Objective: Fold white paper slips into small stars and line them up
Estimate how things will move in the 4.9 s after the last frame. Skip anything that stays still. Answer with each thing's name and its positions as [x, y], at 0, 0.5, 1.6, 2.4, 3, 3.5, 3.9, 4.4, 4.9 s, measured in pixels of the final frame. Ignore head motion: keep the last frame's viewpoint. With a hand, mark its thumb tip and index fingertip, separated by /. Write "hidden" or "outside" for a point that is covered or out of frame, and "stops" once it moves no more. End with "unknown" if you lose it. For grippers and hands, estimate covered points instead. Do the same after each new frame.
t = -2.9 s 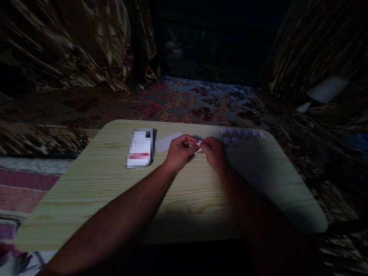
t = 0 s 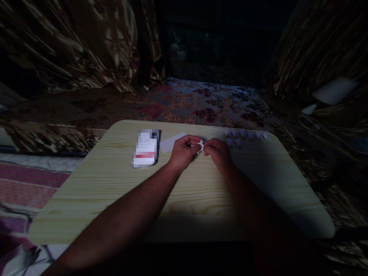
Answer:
small white paper star: [201, 146] [201, 145] [200, 145] [199, 145] [199, 145] [198, 149] [197, 151] stops

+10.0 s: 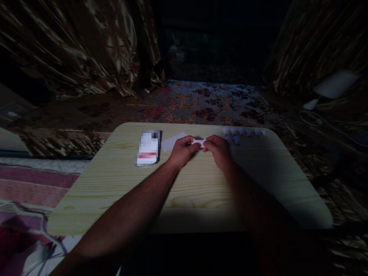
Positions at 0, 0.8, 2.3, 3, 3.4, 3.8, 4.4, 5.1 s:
small white paper star: [200, 143] [199, 140] [212, 130] [244, 141] [243, 141] [243, 140] [242, 140] [239, 140]
left hand: [201, 145]/[197, 146] [199, 143]/[196, 141] [201, 146]/[202, 143] [204, 148]/[205, 146] [202, 147]/[202, 145] [202, 147]/[202, 145] [202, 147]/[203, 145] [201, 181]/[203, 169]
right hand: [204, 143]/[204, 144] [205, 144]/[204, 144] [218, 136]/[221, 132] [250, 142]/[254, 142] [250, 143]/[254, 141] [251, 143]/[252, 142] [249, 144]/[253, 141] [224, 173]/[226, 165]

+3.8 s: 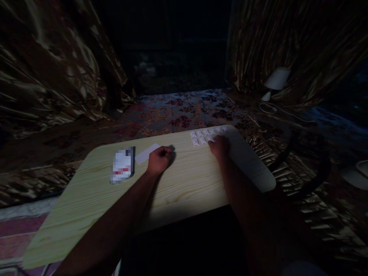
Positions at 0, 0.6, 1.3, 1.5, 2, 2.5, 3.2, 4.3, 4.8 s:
left hand: [170, 154]/[171, 152] [170, 154]/[171, 152] [169, 182]/[172, 172] [163, 201]/[165, 179] [125, 236]/[154, 205] [110, 258]/[142, 222] [136, 183]/[138, 173] [146, 165]/[140, 163] unknown
right hand: [212, 141]/[214, 140] [211, 142]/[214, 139] [188, 171]/[191, 164] [174, 184]/[177, 172] [166, 201]/[167, 179] [153, 216]/[155, 190] [157, 175]/[157, 169] [159, 166]/[159, 163] [162, 163]/[160, 164]

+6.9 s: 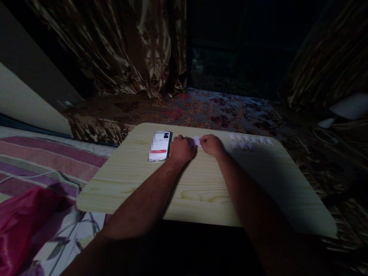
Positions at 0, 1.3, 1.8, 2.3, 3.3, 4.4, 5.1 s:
white paper slip: [194, 142] [195, 141] [196, 141] [196, 141] [195, 137] [209, 158] [209, 157]
left hand: [197, 146]/[190, 142] [197, 146]/[190, 140] [197, 146]/[190, 143] [197, 146]/[191, 142] [190, 140]/[189, 138] [208, 147]/[204, 146] [206, 148]/[204, 144]

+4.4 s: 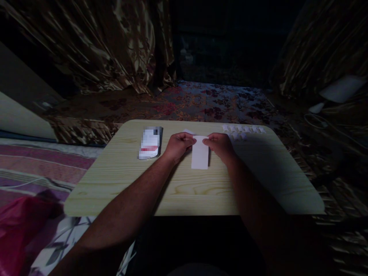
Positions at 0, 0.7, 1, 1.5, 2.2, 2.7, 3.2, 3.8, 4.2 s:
left hand: [198, 141]/[195, 140] [197, 142]/[195, 138] [197, 141]/[195, 138] [196, 141]/[194, 138] [193, 139]/[194, 133] [193, 138]/[193, 133] [192, 139]/[191, 134] [190, 134]/[192, 135] [192, 135]/[192, 137]
right hand: [204, 141]/[206, 144] [203, 144]/[203, 146] [203, 143]/[204, 145] [202, 142]/[203, 144] [203, 142]/[202, 137] [203, 142]/[201, 137] [201, 144]/[197, 138] [203, 139]/[204, 144] [204, 139]/[204, 140]

